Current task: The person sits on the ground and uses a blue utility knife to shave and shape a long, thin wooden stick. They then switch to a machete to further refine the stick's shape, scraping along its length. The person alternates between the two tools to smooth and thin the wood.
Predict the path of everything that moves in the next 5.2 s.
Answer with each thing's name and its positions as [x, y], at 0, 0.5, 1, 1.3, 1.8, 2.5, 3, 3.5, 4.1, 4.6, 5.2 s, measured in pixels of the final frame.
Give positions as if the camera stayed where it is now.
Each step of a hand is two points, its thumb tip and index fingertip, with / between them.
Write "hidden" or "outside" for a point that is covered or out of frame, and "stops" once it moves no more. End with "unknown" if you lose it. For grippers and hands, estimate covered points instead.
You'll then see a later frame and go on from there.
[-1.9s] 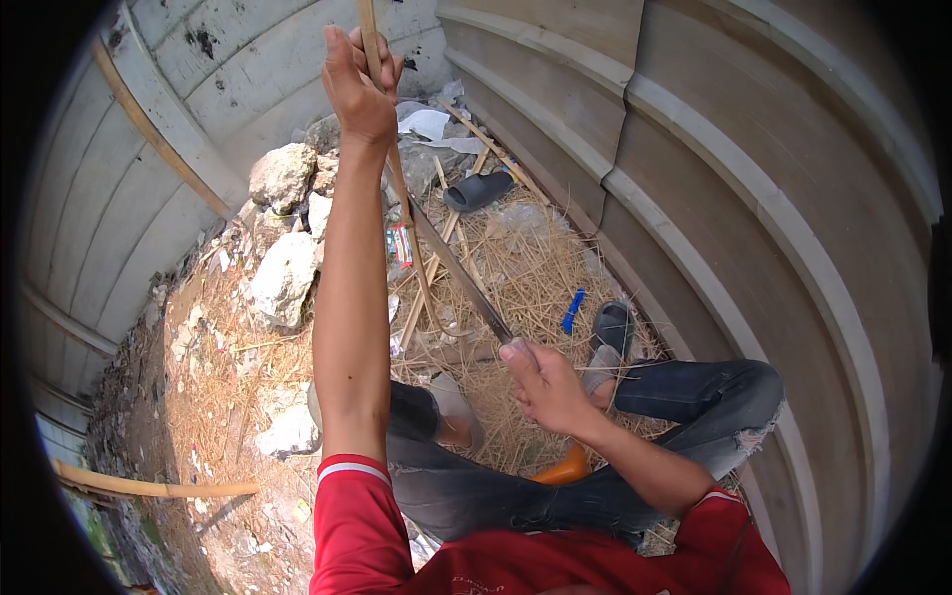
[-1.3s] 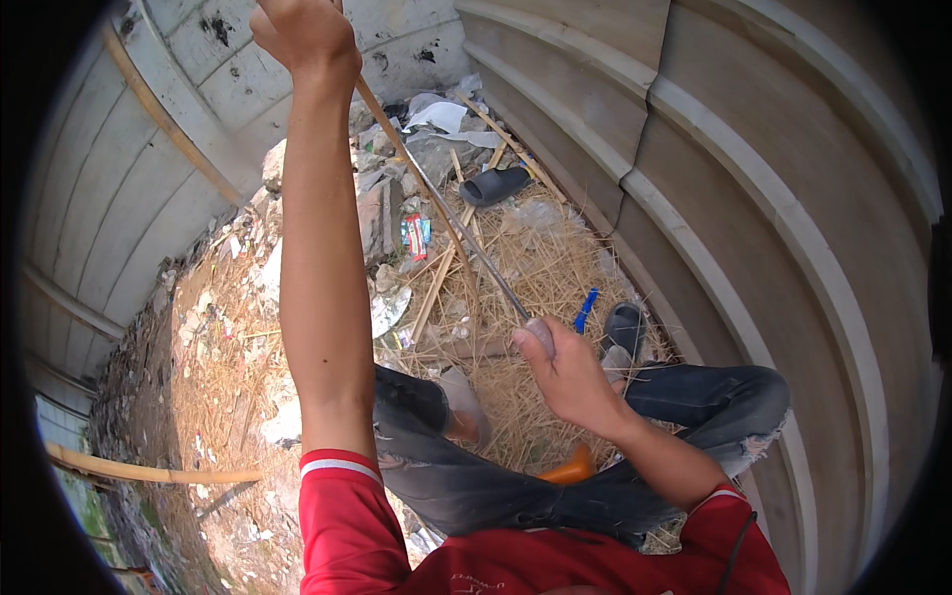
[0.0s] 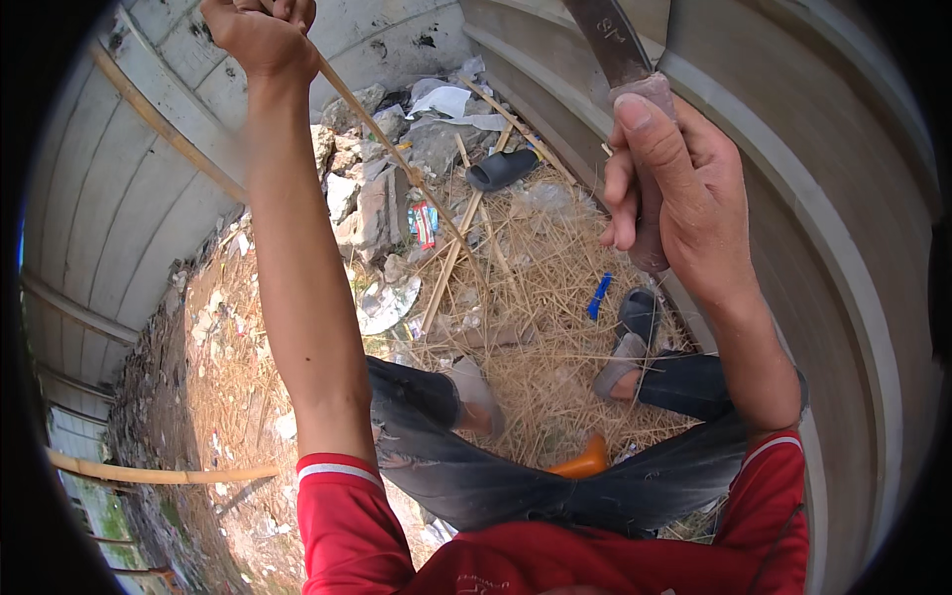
long thin bamboo stick: [412, 174] [431, 182] [420, 194] [414, 185] [414, 196] [413, 192] [419, 189] [415, 188] [411, 213] [451, 194] [471, 189]
machete with dark blade: [613, 45] [517, 250] [608, 177] [621, 204] [579, 204] [596, 148] [558, 166] [526, 185] [481, 294] [631, 172] [533, 221]
left hand: outside/[266, 3] [296, 33]/[339, 63] [215, 37]/[269, 53] [144, 64]/[197, 68] [300, 69]/[345, 93] [302, 75]/[354, 87] [327, 68]/[376, 80] [327, 57]/[361, 62] [299, 154]/[372, 155] [322, 147]/[395, 128] [353, 128]/[421, 126]
right hand: [639, 109]/[607, 152] [558, 277]/[558, 316] [617, 228]/[621, 254] [618, 255]/[622, 268] [595, 263]/[591, 284] [610, 233]/[582, 274] [577, 244]/[554, 274] [545, 258]/[541, 283] [503, 354]/[507, 360] [580, 260]/[566, 279] [561, 280]/[556, 305]

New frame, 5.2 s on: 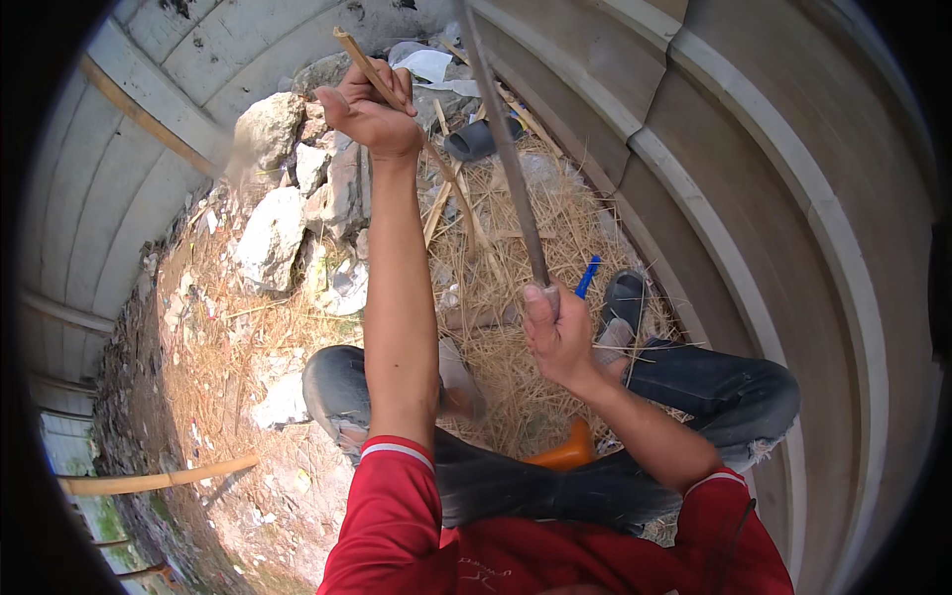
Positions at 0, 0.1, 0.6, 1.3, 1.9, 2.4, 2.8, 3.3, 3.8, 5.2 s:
long thin bamboo stick: [448, 173] [438, 170] [424, 207] [393, 209] [341, 169] [438, 217] [496, 193] [606, 237] [511, 257] [443, 259]
machete with dark blade: [524, 216] [518, 258] [645, 152] [651, 236] [602, 249] [561, 216] [460, 204] stops
blue utility knife: [588, 277] [588, 277] [588, 277] [588, 277] [588, 277] [588, 277] [588, 277] [588, 277] [588, 277] [485, 111]
left hand: [305, 104]/[388, 98] [333, 140]/[394, 144] [238, 179]/[310, 173] [189, 408]/[219, 342] [248, 392]/[248, 335] [301, 382]/[313, 335] [331, 379]/[352, 324] [418, 399]/[451, 359] [499, 305]/[488, 261] [443, 270]/[459, 271]
right hand: [555, 284]/[545, 308] [532, 293]/[538, 323] [658, 203]/[631, 250] [636, 283]/[635, 308] [597, 313]/[596, 329] [555, 272]/[584, 247] [554, 152]/[537, 141] [753, 158]/[702, 90] [512, 101]/[491, 79] [480, 136]/[479, 97]

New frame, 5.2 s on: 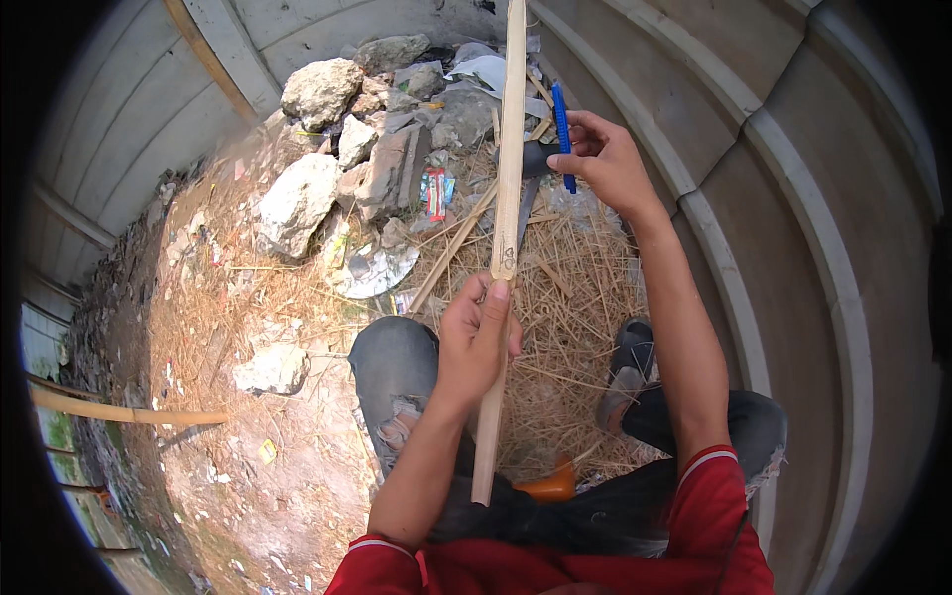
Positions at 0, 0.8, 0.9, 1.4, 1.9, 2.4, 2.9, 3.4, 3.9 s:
long thin bamboo stick: [503, 274] [511, 278] [518, 278] [505, 280] [516, 281] [510, 284] [508, 290] [529, 315] [510, 303]
blue utility knife: [564, 137] [568, 234] [594, 243] [602, 188] [574, 242] [576, 247] [558, 284] [629, 174] [680, 149]
left hand: [502, 285]/[514, 290] [512, 283]/[527, 286] [516, 285]/[532, 288] [505, 286]/[524, 288] [513, 290]/[531, 294] [504, 289]/[527, 292] [506, 297]/[526, 306] [522, 320]/[539, 335] [494, 307]/[532, 315]
right hand: [560, 161]/[566, 122] [576, 239]/[571, 244] [587, 224]/[567, 227] [607, 201]/[593, 204] [578, 241]/[565, 256] [582, 253]/[558, 246] [541, 299]/[564, 293] [592, 190]/[616, 198] [669, 141]/[685, 185]

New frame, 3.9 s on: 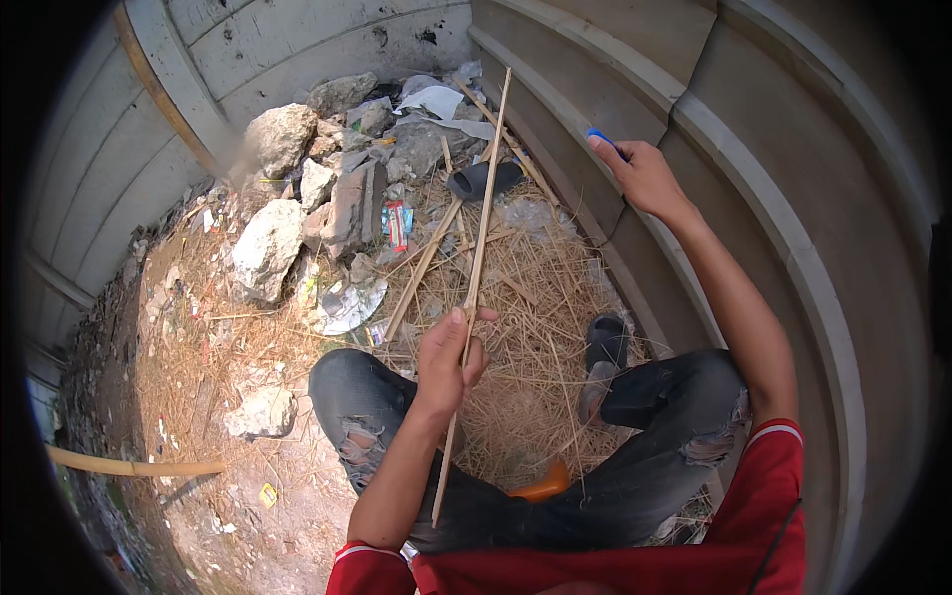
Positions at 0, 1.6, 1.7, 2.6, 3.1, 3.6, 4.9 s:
long thin bamboo stick: [470, 308] [489, 327] [494, 320] [471, 300] [517, 371] [476, 305] [491, 318]
blue utility knife: [608, 144] [659, 163] [652, 167] [512, 271] [682, 160] [547, 258] [534, 286]
left hand: [455, 313]/[493, 317] [492, 342]/[498, 314] [492, 333]/[495, 304] [474, 310]/[470, 283] [510, 378]/[513, 346] [482, 316]/[469, 285] [478, 317]/[492, 288]
right hand: [598, 139]/[622, 177] [648, 151]/[668, 183] [639, 159]/[660, 190] [497, 283]/[532, 279] [670, 157]/[683, 191] [532, 269]/[560, 275] [517, 299]/[549, 298]

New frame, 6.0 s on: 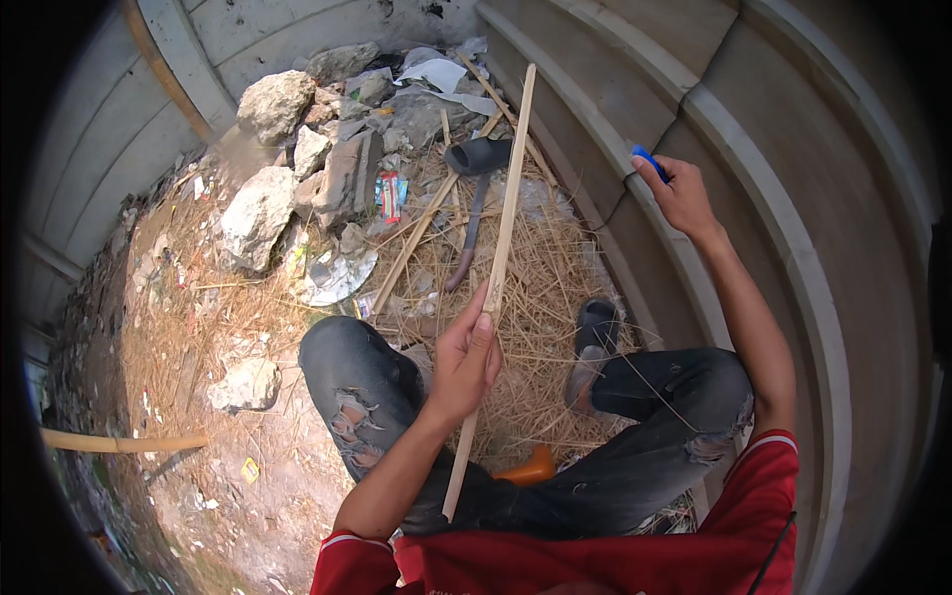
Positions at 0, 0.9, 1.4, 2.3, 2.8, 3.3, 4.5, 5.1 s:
long thin bamboo stick: [491, 308] [487, 276] [529, 342] [489, 298] [513, 316] [460, 299] [505, 337] [491, 311]
blue utility knife: [652, 164] [543, 181] [540, 205] [533, 250] [616, 124] [539, 205] [634, 135] [595, 190]
left hand: [486, 319]/[490, 282] [487, 289]/[486, 257] [518, 356]/[523, 323] [491, 311]/[482, 274] [512, 341]/[510, 305] [459, 310]/[461, 266] [511, 352]/[516, 305] [483, 327]/[495, 285]
right hand: [637, 163]/[656, 186] [528, 183]/[565, 196] [653, 99]/[663, 136] [519, 265]/[556, 263] [603, 124]/[626, 159] [521, 214]/[535, 218] [618, 127]/[636, 165] [577, 196]/[590, 212]

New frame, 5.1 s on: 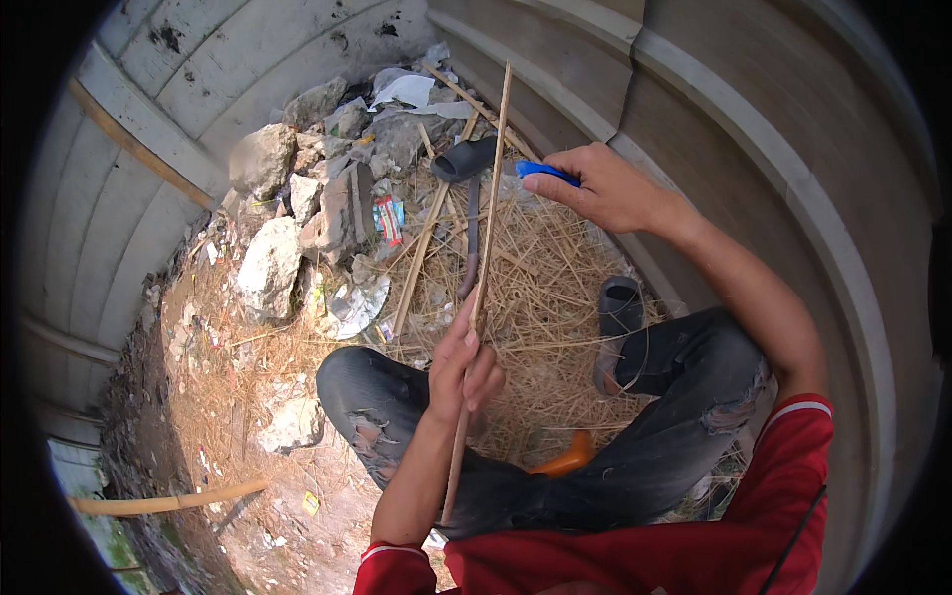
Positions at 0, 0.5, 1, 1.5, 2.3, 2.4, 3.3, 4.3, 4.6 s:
long thin bamboo stick: [478, 317] [467, 310] [493, 333] [476, 324] [505, 336] [509, 335] [472, 322] [500, 343] [500, 330]
blue utility knife: [550, 174] [511, 225] [603, 110] [522, 204] [600, 96] [604, 130] [498, 266] [590, 127] [558, 152]
left hand: [470, 334]/[480, 290] [461, 328]/[470, 293] [504, 348]/[492, 299] [495, 340]/[472, 288] [518, 363]/[495, 315] [524, 360]/[498, 310] [490, 337]/[462, 296] [507, 353]/[510, 311] [511, 345]/[513, 307]
right hand: [528, 186]/[556, 196] [493, 246]/[529, 237] [599, 116]/[629, 151] [508, 219]/[542, 215] [593, 97]/[596, 138] [576, 101]/[576, 140] [487, 284]/[523, 269] [586, 132]/[594, 143] [561, 146]/[568, 161]

